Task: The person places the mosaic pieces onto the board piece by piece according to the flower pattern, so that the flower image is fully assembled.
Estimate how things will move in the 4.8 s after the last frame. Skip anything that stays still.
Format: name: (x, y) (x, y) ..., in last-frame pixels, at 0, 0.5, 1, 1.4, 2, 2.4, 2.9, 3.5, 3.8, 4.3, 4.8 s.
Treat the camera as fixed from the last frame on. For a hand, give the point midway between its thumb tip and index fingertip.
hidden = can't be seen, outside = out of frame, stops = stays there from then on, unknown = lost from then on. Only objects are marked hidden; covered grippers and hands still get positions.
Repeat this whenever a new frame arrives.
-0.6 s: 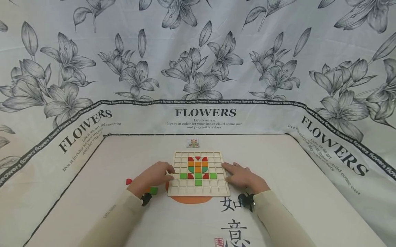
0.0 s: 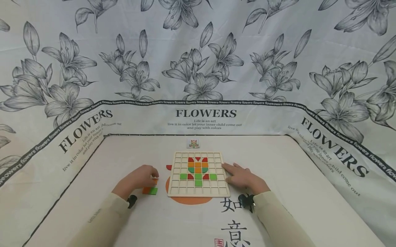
orange square tile: hidden (154, 181) (163, 179) (173, 179) (187, 180) (191, 182) stops
left hand: (164, 181) (162, 181) (171, 180) (183, 181) (196, 182) (199, 183) (199, 184) (184, 179) (174, 182) (159, 188) (156, 189)

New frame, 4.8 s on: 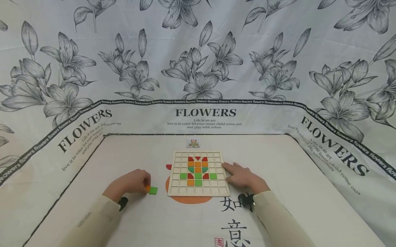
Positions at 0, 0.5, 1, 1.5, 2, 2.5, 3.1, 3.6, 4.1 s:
orange square tile: (147, 188) (158, 178) (178, 175) (197, 175) (205, 177) (207, 181) stops
left hand: (156, 189) (167, 180) (188, 178) (206, 178) (212, 181) (214, 183) (212, 185) (199, 182) (177, 175)

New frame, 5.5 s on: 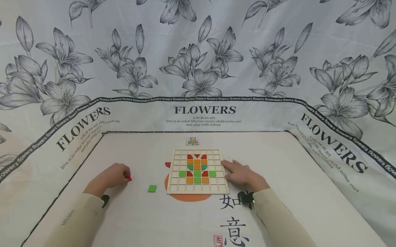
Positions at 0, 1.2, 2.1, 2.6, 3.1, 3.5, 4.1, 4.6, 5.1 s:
red quarter-circle tile: (129, 178) (152, 171) (174, 177) (181, 179) stops
left hand: (135, 180) (161, 170) (181, 175) (187, 176) (189, 178) (189, 178) (189, 180) (183, 172) (173, 162)

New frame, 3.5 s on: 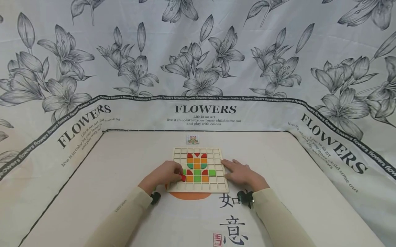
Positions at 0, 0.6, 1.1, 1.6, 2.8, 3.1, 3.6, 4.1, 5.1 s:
red quarter-circle tile: (168, 163) (168, 163) (168, 163) (168, 163) (169, 163) (169, 164) (168, 164) (169, 159) (192, 159)
left hand: (189, 177) (189, 179) (183, 171) (174, 161) (175, 164) (175, 164) (174, 164) (176, 162) (203, 164)

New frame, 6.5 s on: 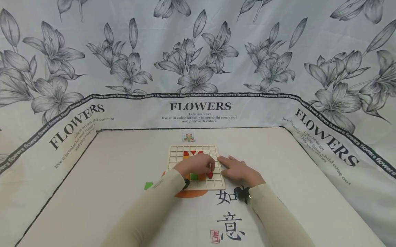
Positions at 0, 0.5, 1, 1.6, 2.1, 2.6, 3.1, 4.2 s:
green square tile: (148, 185) (148, 185) (148, 185) (148, 185) (148, 185) (148, 185) (148, 185) (160, 180)
left hand: (217, 172) (218, 173) (217, 177) (218, 177) (201, 172) (177, 172) (158, 182) (167, 182)

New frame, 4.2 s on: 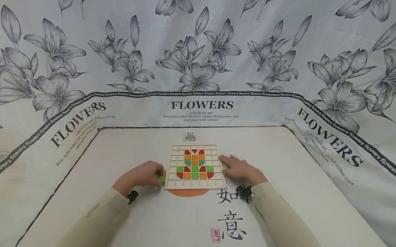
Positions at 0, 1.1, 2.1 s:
green square tile: (161, 179) (194, 180) hidden
left hand: (169, 180) (200, 182) unknown

